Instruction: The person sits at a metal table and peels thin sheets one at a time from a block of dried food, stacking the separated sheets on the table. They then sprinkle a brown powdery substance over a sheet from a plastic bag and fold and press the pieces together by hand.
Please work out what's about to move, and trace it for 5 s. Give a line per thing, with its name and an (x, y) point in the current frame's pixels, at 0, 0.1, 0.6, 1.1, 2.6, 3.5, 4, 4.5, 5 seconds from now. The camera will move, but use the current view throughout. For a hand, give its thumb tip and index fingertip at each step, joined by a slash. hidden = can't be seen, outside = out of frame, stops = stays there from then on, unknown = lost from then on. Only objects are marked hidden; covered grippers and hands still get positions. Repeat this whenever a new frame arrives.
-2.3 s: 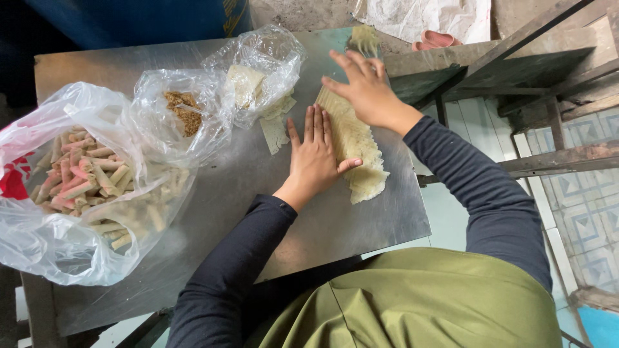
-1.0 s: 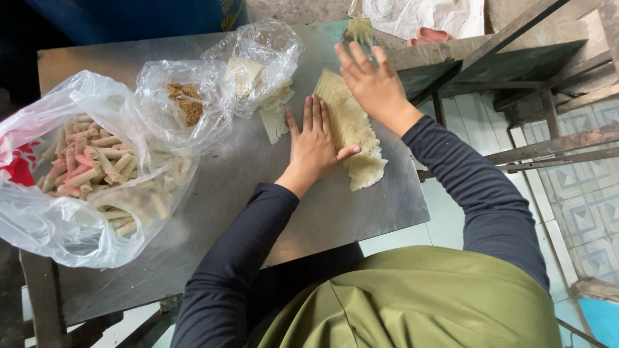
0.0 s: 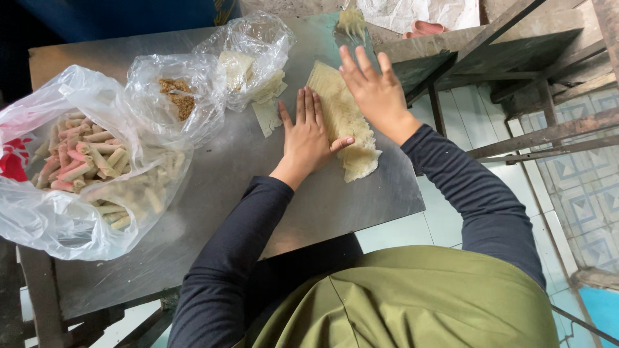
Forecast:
thin triangular pastry sheet: hidden hidden hidden hidden hidden hidden (355, 172) (357, 159) (346, 144)
left hand: (354, 139)/(313, 92) (353, 140)/(312, 93) (354, 152)/(323, 113) (351, 152)/(324, 114) (348, 153)/(318, 112) (347, 177)/(319, 123) (330, 174)/(340, 149) (338, 174)/(338, 170) (307, 193)/(307, 181)
right hand: (356, 83)/(338, 63) (360, 93)/(337, 74) (364, 138)/(338, 114) (353, 103)/(317, 86) (405, 147)/(370, 130) (397, 169)/(383, 168) (366, 186)/(362, 175) (375, 153)/(379, 135) (353, 129)/(361, 104)

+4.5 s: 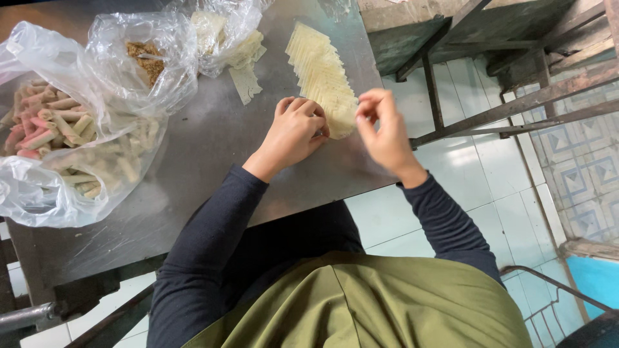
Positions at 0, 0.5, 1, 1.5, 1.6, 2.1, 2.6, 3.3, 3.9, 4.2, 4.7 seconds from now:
thin triangular pastry sheet: (340, 126) (328, 108) (233, 148) (243, 158) stops
left hand: (322, 141)/(322, 137) (289, 159)/(289, 146) (115, 237)/(107, 219) (120, 236)/(113, 215) (119, 235)/(112, 215) (116, 234)/(108, 216) (126, 223)/(111, 210) (178, 102)/(176, 92) (227, 153)/(207, 142) (238, 168)/(222, 169) (230, 164)/(226, 158)
right hand: (358, 118)/(362, 99) (335, 92)/(342, 65) (242, 141)/(234, 117) (255, 118)/(253, 94) (258, 116)/(257, 92) (262, 108)/(262, 84) (240, 82)/(230, 62) (198, 67)/(187, 45) (191, 62)/(167, 36) (154, 35)/(159, 28) (152, 26)/(147, 25)

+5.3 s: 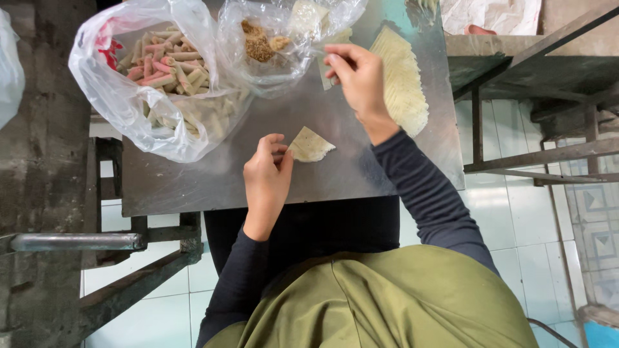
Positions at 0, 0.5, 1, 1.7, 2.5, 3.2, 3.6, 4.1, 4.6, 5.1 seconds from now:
small clear plastic spoon: (302, 47) (335, 140) (332, 143) (328, 149) (339, 98) (306, 69) (299, 69) stops
left hand: (290, 153)/(279, 137) (290, 155)/(282, 140) (292, 153)/(283, 139) (290, 154)/(280, 140) (291, 155)/(289, 142) (302, 155)/(300, 150) (301, 157)/(298, 152) (302, 158)/(297, 154) (304, 159)/(305, 154) (304, 161)/(306, 154)
right hand: (331, 54)/(324, 46) (366, 143)/(359, 136) (363, 147)/(355, 139) (364, 148)/(350, 144) (376, 108)/(378, 103) (340, 96)/(336, 72) (337, 101)/(335, 59) (343, 111)/(345, 96) (333, 149)/(335, 145) (321, 156)/(311, 145)

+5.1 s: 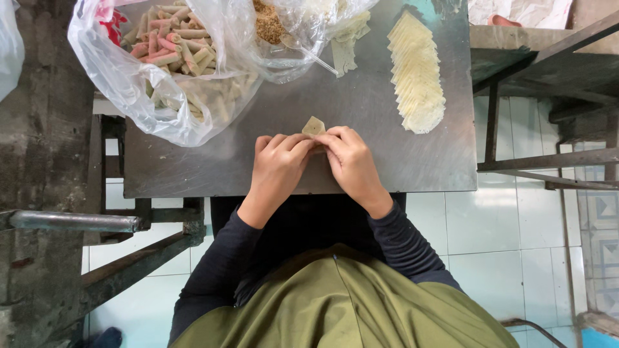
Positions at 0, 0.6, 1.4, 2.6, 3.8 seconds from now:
thin triangular pastry sheet: (314, 130) (313, 130) (310, 124) (308, 109) (308, 101)
left hand: (310, 151)/(312, 143) (311, 139)/(308, 140) (303, 128)/(303, 129) (307, 112)/(302, 113) (301, 93)/(288, 79)
right hand: (327, 146)/(318, 134) (319, 148)/(317, 140) (317, 127)/(318, 121) (314, 111)/(318, 108) (310, 89)/(318, 81)

